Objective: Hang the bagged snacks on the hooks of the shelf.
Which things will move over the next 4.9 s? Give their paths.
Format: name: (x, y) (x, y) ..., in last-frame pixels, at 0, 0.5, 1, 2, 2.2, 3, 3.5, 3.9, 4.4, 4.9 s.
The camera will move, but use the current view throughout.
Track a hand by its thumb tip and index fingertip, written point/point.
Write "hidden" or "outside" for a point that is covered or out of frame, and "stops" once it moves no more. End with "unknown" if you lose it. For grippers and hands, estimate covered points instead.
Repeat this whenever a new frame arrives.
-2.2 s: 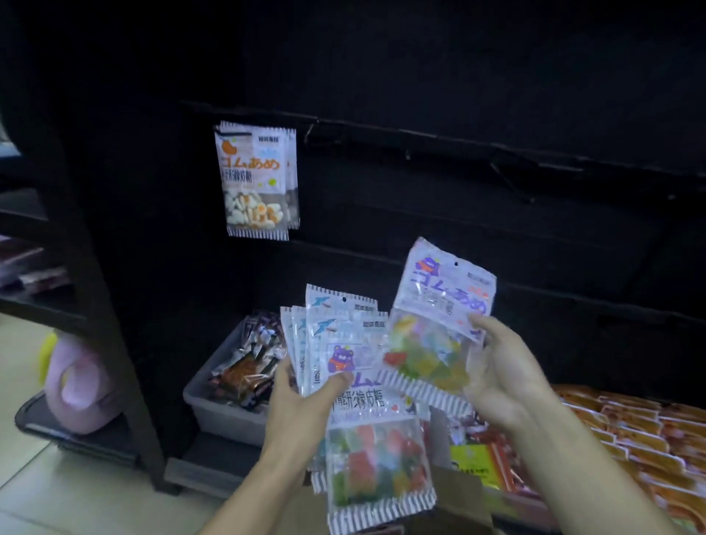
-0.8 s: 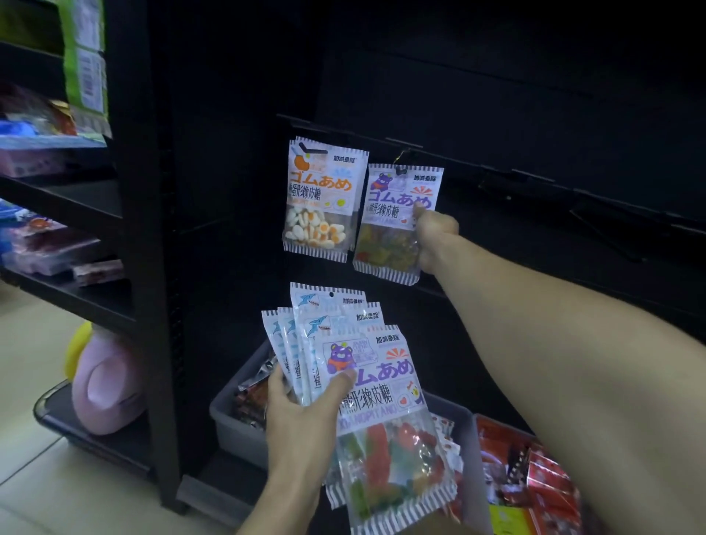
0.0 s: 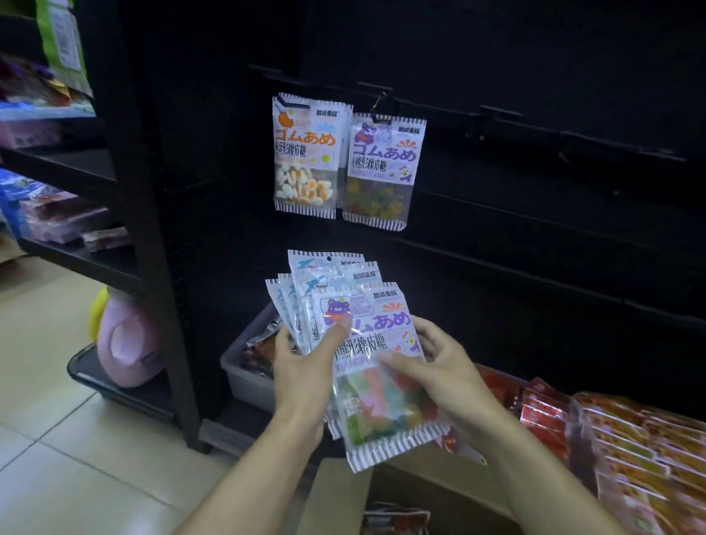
purple bear gummy bag: (381, 375) (415, 347) (408, 313) (364, 185) (369, 182) (383, 172) stops
blue shark gummy bag: (334, 287) (361, 340) (333, 344) (338, 342) (340, 339) (327, 324) (362, 343) (421, 375) (489, 341) (471, 265)
blue shark gummy bag: (324, 265) (350, 264) (313, 269) (291, 262) (294, 261) (298, 247) (329, 257) (376, 285) (390, 349) (390, 343)
left hand: (362, 309)/(309, 309) (374, 325)/(317, 309) (334, 323)/(296, 315) (325, 310)/(282, 309) (328, 312)/(286, 311) (322, 302)/(289, 301) (351, 319)/(318, 310) (391, 335)/(353, 324) (382, 335)/(340, 330) (405, 332)/(351, 329)
right hand: (378, 360)/(390, 324) (419, 346)/(442, 329) (429, 315)/(447, 284) (381, 181)/(406, 151) (386, 177)/(419, 150) (391, 171)/(393, 173) (389, 324)/(396, 310) (415, 379)/(424, 368) (479, 345)/(485, 342) (462, 298)/(472, 275)

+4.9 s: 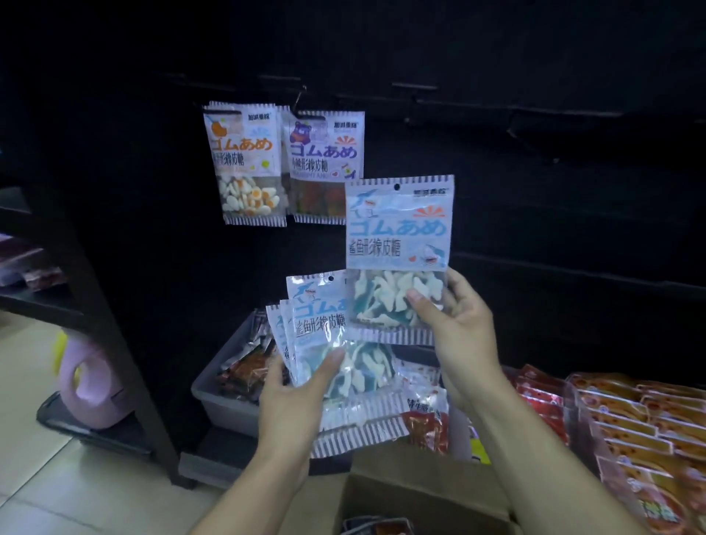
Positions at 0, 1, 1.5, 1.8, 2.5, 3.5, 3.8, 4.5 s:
blue shark gummy bag: (397, 259) (402, 180) (394, 172) (394, 172) (394, 172) hidden hidden hidden
blue shark gummy bag: (340, 353) (358, 322) (347, 328) (357, 342) (405, 322) (396, 196) (404, 201) (398, 194)
blue shark gummy bag: (286, 325) (298, 304) (283, 301) (293, 318) (341, 362) (346, 367) (353, 366) (355, 364)
blue shark gummy bag: (275, 329) (284, 307) (275, 306) (283, 318) hidden hidden hidden hidden
left hand: (347, 340)/(303, 342) (363, 320)/(314, 312) (347, 328)/(300, 318) (363, 347)/(329, 328) (337, 329)/(313, 322) (337, 343)/(321, 328) (343, 340)/(321, 320) (343, 341)/(324, 322)
right hand: (411, 295)/(421, 269) (410, 206)/(430, 189) (428, 255)/(453, 253) (379, 355)/(388, 347) (425, 336)/(427, 329) (416, 219)/(426, 199) (424, 226)/(431, 211) (420, 213)/(423, 202)

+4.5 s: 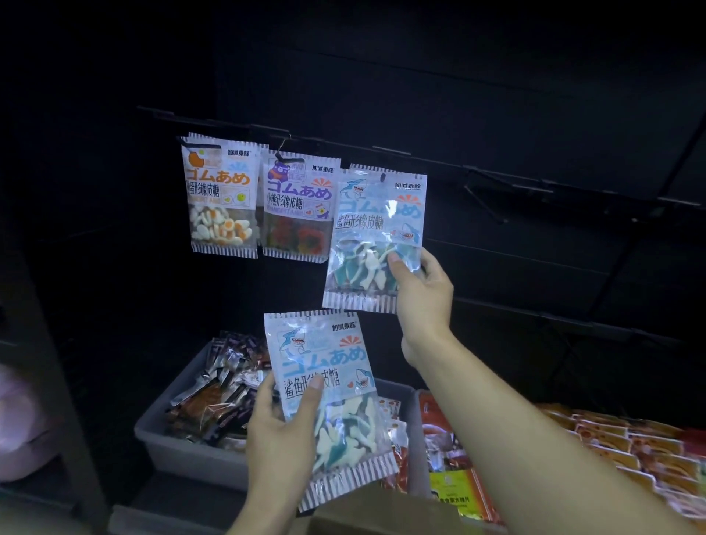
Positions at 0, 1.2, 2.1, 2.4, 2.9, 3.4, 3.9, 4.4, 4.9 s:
blue shark gummy bag: (330, 403) (335, 416) (381, 279) (377, 234) (372, 246) (377, 226) (375, 222) (375, 222) hidden
blue shark gummy bag: hidden (277, 343) (310, 391) (302, 387) (303, 385) (306, 383) (328, 391) (359, 373) (374, 243)
left hand: (316, 378)/(298, 359) (313, 382)/(303, 371) (299, 387)/(290, 363) (293, 384)/(279, 363) (294, 386)/(277, 360) (296, 385)/(282, 357) (312, 393)/(303, 368) (347, 393)/(319, 368) (361, 324)/(324, 263)
right hand: (392, 257)/(396, 246) (349, 432)/(358, 415) (394, 298)/(405, 284) (388, 249)/(394, 247) (387, 258)/(393, 257) (387, 235)/(389, 239) (371, 367)/(369, 363) (383, 391)/(388, 373) (393, 254)/(426, 225)

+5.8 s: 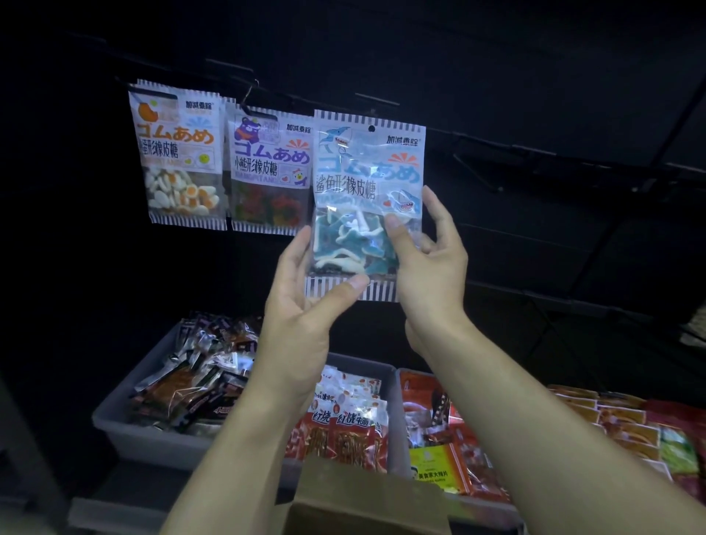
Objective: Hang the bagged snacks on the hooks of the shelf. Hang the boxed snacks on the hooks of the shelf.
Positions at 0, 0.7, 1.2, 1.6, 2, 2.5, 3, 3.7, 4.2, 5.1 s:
blue shark gummy bag: (365, 206) (366, 197) (374, 284) stops
stack of square candy packs: hidden hidden hidden outside outside outside outside (386, 527) (359, 527) (376, 515)
left hand: (359, 281)/(321, 223) (361, 252)/(346, 218) (354, 319)/(331, 277) outside/(338, 509) outside outside outside outside/(344, 458) outside/(336, 480) (350, 530)/(306, 443)
right hand: (389, 217)/(422, 186) (379, 205)/(407, 182) (386, 277)/(404, 246) (353, 505)/(341, 496) outside outside outside (404, 526)/(397, 509) outside/(371, 482) (417, 496)/(410, 474)

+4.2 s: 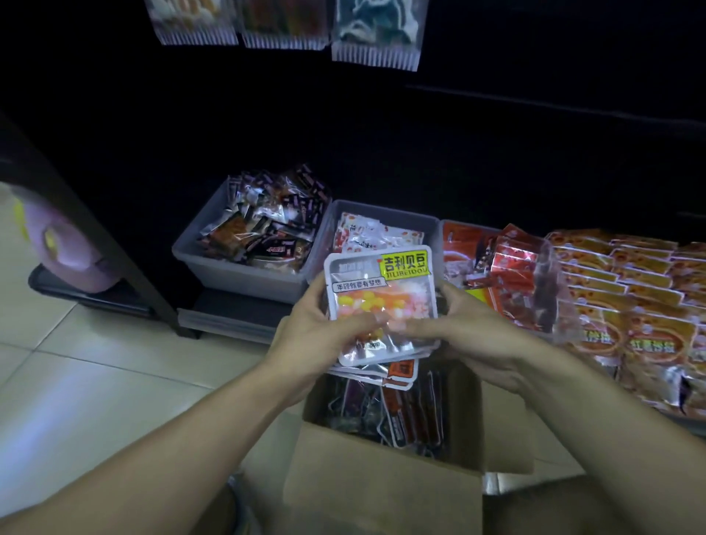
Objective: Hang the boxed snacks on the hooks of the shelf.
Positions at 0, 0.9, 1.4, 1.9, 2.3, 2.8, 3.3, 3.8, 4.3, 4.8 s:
stack of square candy packs: (381, 311) (396, 304) (392, 304) (375, 323) (384, 319) (385, 297) (393, 310) (349, 331) (325, 348) (323, 346)
square pack of colorful cube candy: hidden hidden hidden hidden hidden hidden hidden hidden (391, 401) (402, 389)
left hand: (390, 325)/(363, 282) (371, 310)/(336, 253) (362, 296)/(327, 251) (348, 269)/(340, 267) (352, 295)/(315, 247) (320, 271)/(328, 258) (352, 272)/(365, 286) (349, 345)/(346, 321) (325, 361)/(301, 326) (321, 359)/(299, 324)
right hand: (385, 332)/(397, 288) (436, 291)/(433, 280) (436, 296)/(425, 288) (420, 352)/(417, 349) (434, 332)/(431, 320) (438, 292)/(436, 292) (410, 300)/(414, 300) (405, 295)/(393, 306) (380, 430)/(421, 381) (423, 412)/(423, 384)

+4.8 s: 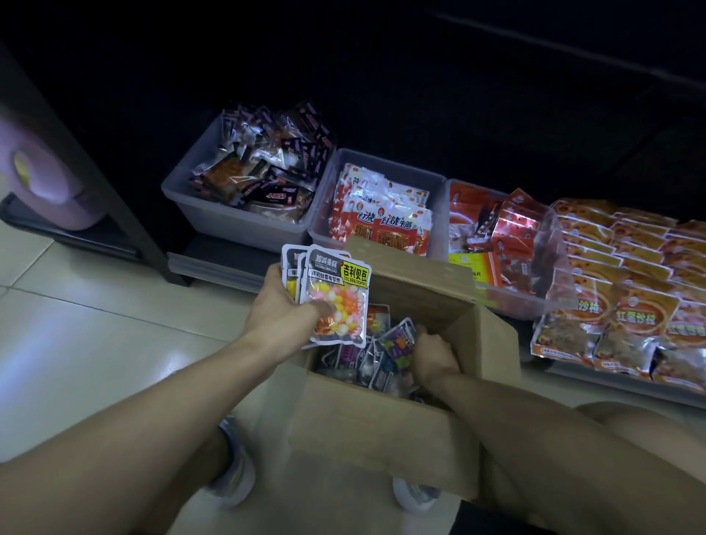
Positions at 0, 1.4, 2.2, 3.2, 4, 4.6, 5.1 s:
stack of square candy packs: (331, 296) (372, 251) (400, 233) (412, 248) (394, 223) (392, 191) outside
square pack of colorful cube candy: (399, 344) (422, 230) (459, 202) (454, 196) (463, 163) (489, 126) outside
left hand: (329, 308)/(306, 272) (375, 230)/(350, 213) (421, 192)/(360, 179) (415, 214)/(372, 199) (407, 199)/(387, 196) (405, 157)/(405, 171) outside
right hand: (419, 367)/(420, 341) (431, 232)/(427, 215) (472, 215)/(463, 206) (476, 209)/(472, 214) (499, 169)/(486, 167) (487, 140)/(491, 116) outside

